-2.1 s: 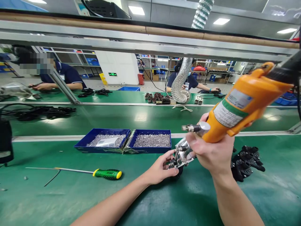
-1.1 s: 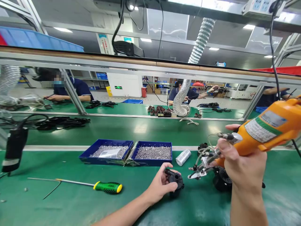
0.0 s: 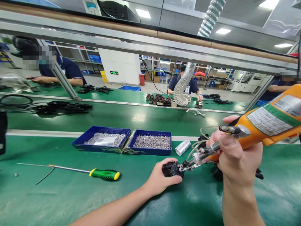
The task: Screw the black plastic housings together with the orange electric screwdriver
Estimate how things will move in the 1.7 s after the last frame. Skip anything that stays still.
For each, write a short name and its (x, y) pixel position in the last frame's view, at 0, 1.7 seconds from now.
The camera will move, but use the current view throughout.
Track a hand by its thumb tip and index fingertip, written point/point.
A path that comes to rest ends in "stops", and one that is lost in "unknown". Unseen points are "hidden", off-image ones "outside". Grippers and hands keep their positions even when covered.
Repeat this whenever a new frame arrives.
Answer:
orange electric screwdriver: (256, 127) (277, 128)
black plastic pump housing: (173, 171) (179, 175)
right hand: (215, 132)/(225, 123) (227, 136)/(234, 125)

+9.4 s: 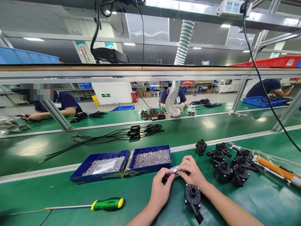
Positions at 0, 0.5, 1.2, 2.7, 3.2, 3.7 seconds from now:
black plastic pump housing: (193, 199) (193, 199) (183, 186) (181, 181) (181, 183) (197, 163)
roll of silver labels: (175, 172) (177, 170) (179, 166) stops
small silver label sticker: hidden hidden (193, 168) (183, 185) hidden hidden
left hand: (174, 174)/(174, 176) (175, 174)/(172, 170) (182, 185)/(181, 171) (179, 178)/(177, 167) (180, 182)/(179, 169) (175, 178)/(171, 168)
right hand: (179, 171)/(178, 171) (179, 169)/(179, 171) (196, 166)/(196, 173) (184, 178)/(187, 187) (184, 187)/(185, 171) (196, 168)/(202, 154)

